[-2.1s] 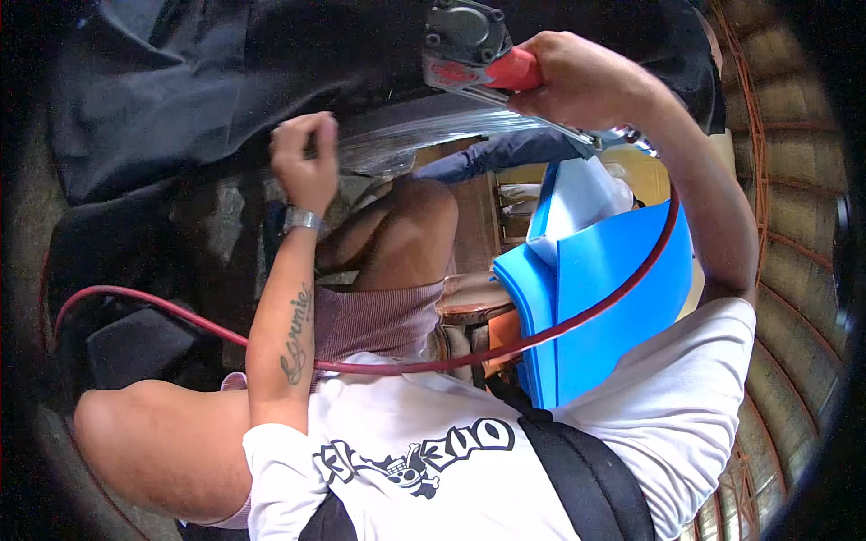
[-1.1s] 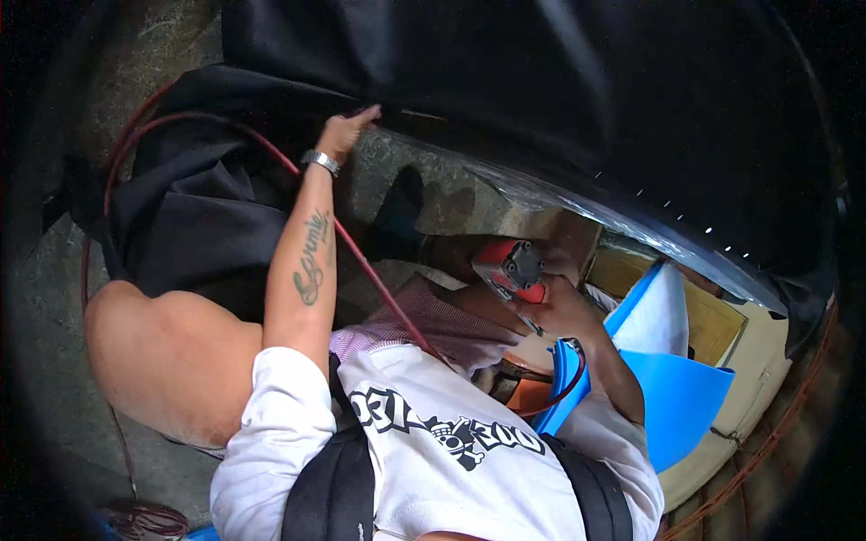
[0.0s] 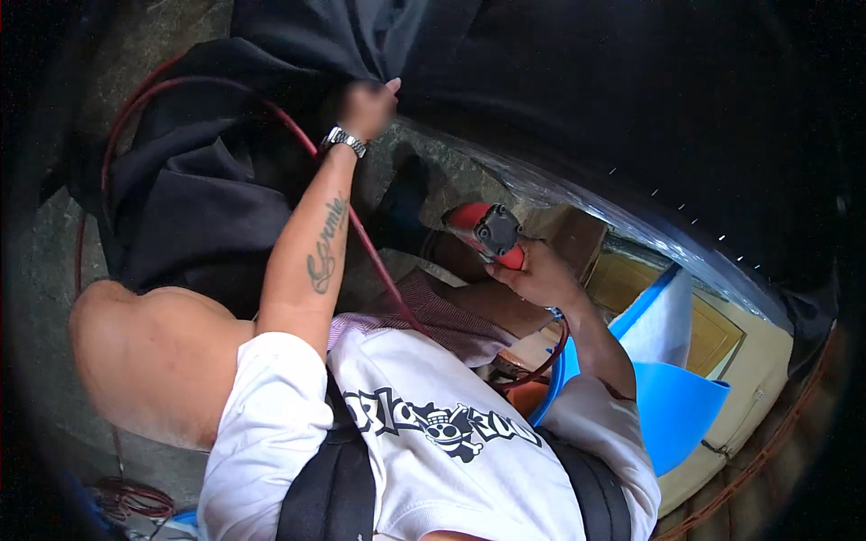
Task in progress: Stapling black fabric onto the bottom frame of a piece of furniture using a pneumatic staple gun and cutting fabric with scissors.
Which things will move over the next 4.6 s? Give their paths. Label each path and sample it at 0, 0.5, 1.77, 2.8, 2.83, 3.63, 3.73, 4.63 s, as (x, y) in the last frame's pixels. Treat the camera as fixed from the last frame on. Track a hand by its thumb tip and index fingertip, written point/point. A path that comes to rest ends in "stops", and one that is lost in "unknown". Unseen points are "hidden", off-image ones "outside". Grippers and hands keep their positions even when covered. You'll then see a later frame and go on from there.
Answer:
red pneumatic staple gun: (490, 234) (530, 174) (474, 57) (586, 106) (580, 106) (536, 84) (527, 86) (480, 69)
black fabric sheet: (372, 61) (359, 67) (337, 74) (384, 71) (382, 71) (352, 69) (351, 68) (354, 77)
red air hose: (372, 257) (344, 273) (416, 297) (432, 298) (431, 297) (425, 296) (426, 293) (435, 298)
left hand: (402, 79)/(392, 103) (392, 97)/(380, 112) (411, 89)/(398, 103) (471, 131)/(470, 110) (470, 131)/(469, 110) (407, 98)/(387, 84) (405, 96)/(387, 83) (410, 87)/(394, 77)
right hand: (490, 272)/(493, 256) (512, 245)/(521, 222) (469, 63)/(481, 70) (590, 161)/(603, 151) (588, 158)/(602, 149) (551, 126)/(560, 120) (545, 123)/(558, 117) (495, 96)/(498, 90)

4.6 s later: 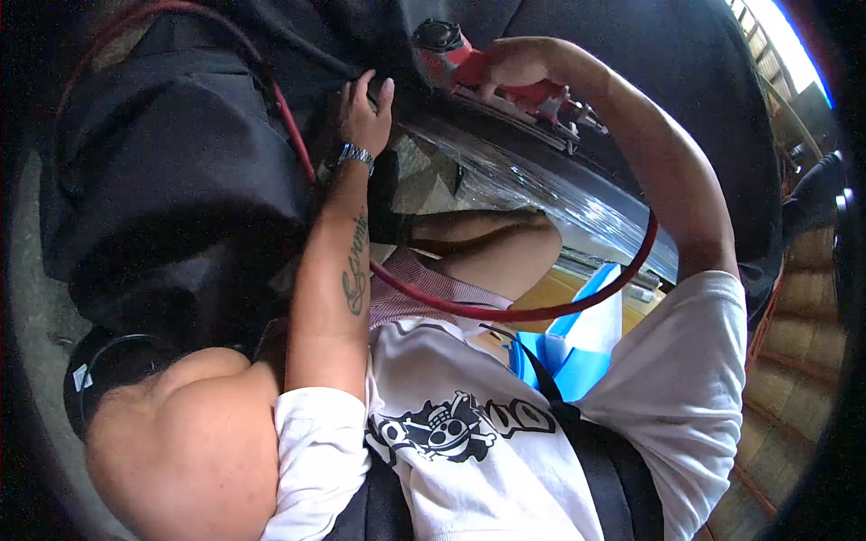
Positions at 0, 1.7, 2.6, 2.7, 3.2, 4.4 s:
red pneumatic staple gun: (471, 70) (298, 193) stops
black fabric sheet: (338, 61) (378, 60) outside outside outside (410, 57)
left hand: (393, 79)/(373, 68) (250, 151)/(235, 157) (306, 70)/(303, 47) (298, 70)/(294, 47) (182, 57)/(175, 69) (322, 110)/(302, 91)
right hand: (487, 97)/(487, 92) (385, 100)/(366, 112) (248, 146)/(239, 123) (255, 146)/(243, 124) (420, 10)/(360, 31) (669, 207)/(665, 200)

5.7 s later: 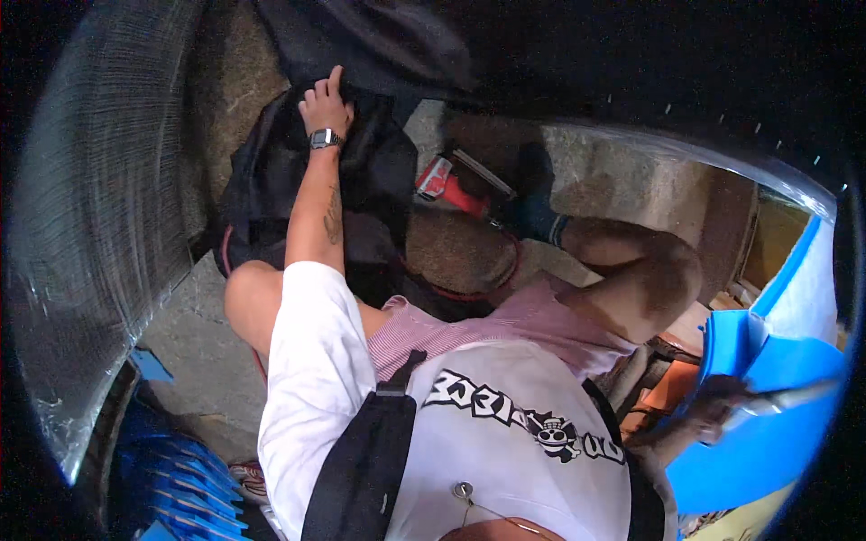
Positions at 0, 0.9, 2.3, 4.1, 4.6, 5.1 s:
black fabric sheet: (365, 81) (373, 70) (373, 64) (378, 41) outside outside
metal scissors: (765, 403) (374, 199) (323, 165) (427, 242) stops
left hand: (341, 105)/(332, 74) (317, 97)/(319, 83) (314, 115)/(312, 103) (352, 76)/(351, 66) (287, 5)/(285, 12) outside
right hand: (738, 396)/(742, 362) (361, 234)/(373, 233) (303, 193)/(326, 200) (404, 69)/(387, 86) (416, 32)/(408, 77) (550, 27)/(515, 23)

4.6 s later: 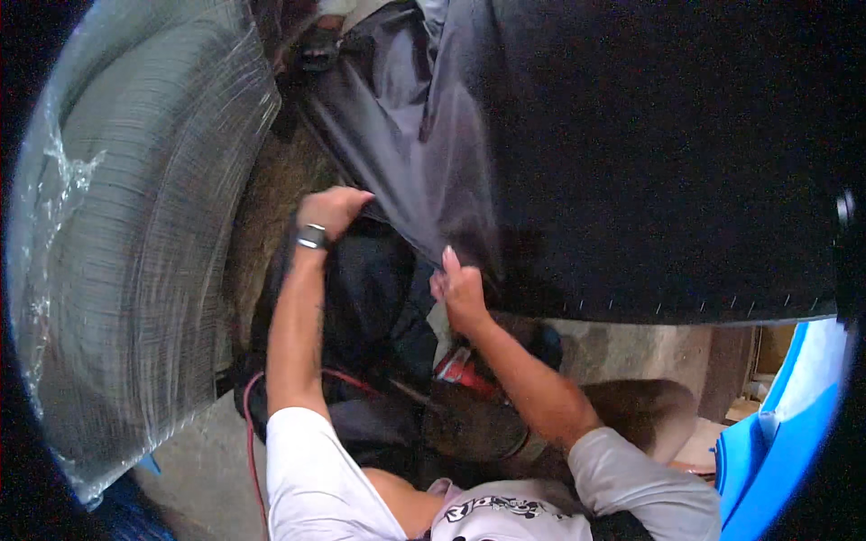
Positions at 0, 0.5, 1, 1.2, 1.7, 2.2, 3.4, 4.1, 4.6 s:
black fabric sheet: (413, 203) (474, 165) (471, 212) (427, 211) (474, 235) (469, 218) (488, 171) (474, 168) (430, 190)
left hand: (348, 191)/(344, 194) (335, 81)/(324, 70) (433, 152)/(446, 126) (482, 218)/(475, 195) (464, 213)/(454, 190) (435, 177)/(439, 202) (441, 227)/(438, 235) (451, 227)/(446, 237) (424, 209)/(419, 222)
right hand: (452, 246)/(442, 282) (549, 244)/(525, 243) (438, 258)/(434, 280) (418, 296)/(411, 302) (450, 288)/(442, 305) (484, 282)/(469, 307) (437, 234)/(465, 216) (436, 207)/(455, 207) (463, 183)/(454, 160)

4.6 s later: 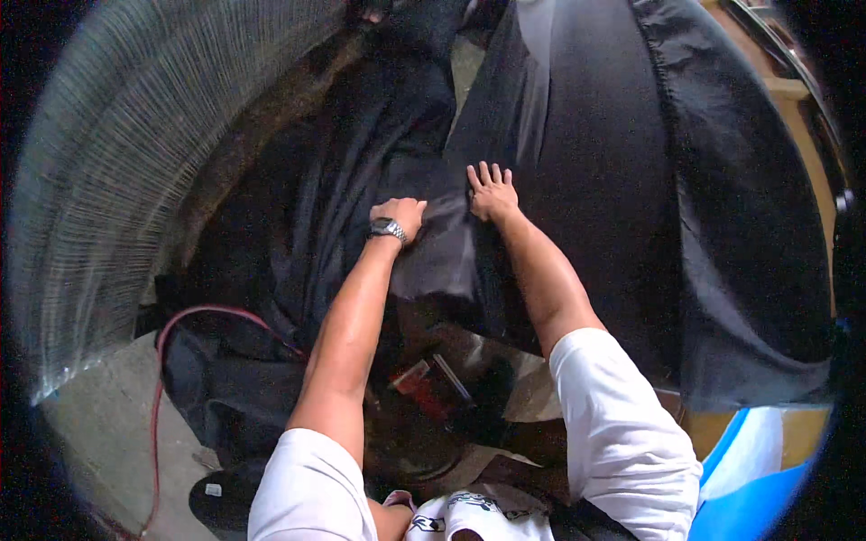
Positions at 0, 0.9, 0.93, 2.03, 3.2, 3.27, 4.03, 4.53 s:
black fabric sheet: (433, 183) (451, 200) (452, 200) (448, 201) (449, 198) (450, 197) (448, 204) (442, 207)
left hand: (423, 199)/(410, 212) (432, 214)/(418, 221) (433, 214)/(419, 221) (432, 216)/(418, 222) (433, 217)/(419, 222) (432, 217)/(418, 223) (431, 220)/(417, 226) (423, 226)/(409, 230)
right hand: (469, 188)/(467, 160) (472, 205)/(471, 175) stops

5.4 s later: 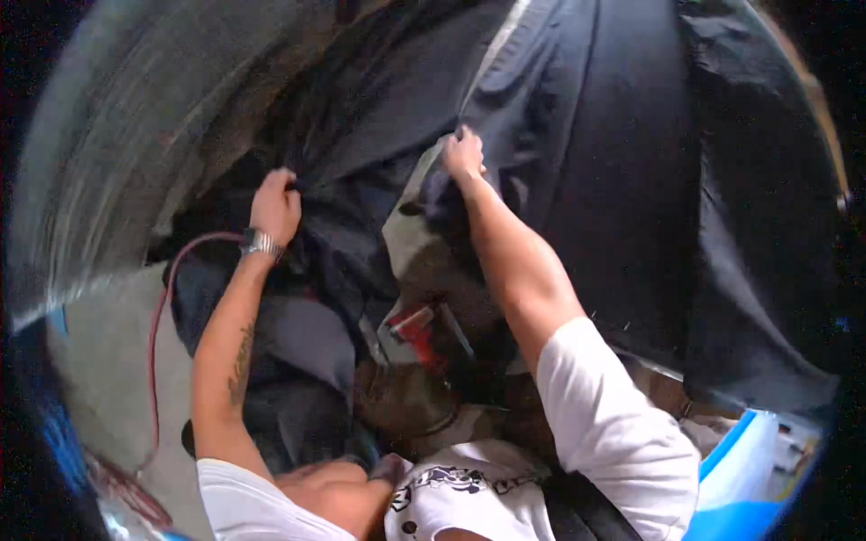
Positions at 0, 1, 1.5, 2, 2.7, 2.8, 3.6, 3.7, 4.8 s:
red pneumatic staple gun: (424, 334) (424, 334) (424, 334) (411, 340) (584, 478) (604, 537) hidden hidden hidden
black fabric sheet: (359, 162) (305, 499) (230, 473) (295, 503) stops
metal scissors: (375, 346) (375, 346) (375, 346) (368, 395) (445, 498) outside (824, 226) (825, 227) hidden
red air hose: (196, 241) (196, 241) (196, 241) (196, 241) outside outside hidden hidden outside
left hand: (292, 190)/(289, 173) outside unknown
right hand: (450, 132)/(463, 130) (629, 519)/(618, 505) (526, 425)/(522, 411) (410, 376)/(429, 369) (592, 509)/(596, 491) outside/(629, 538) unknown

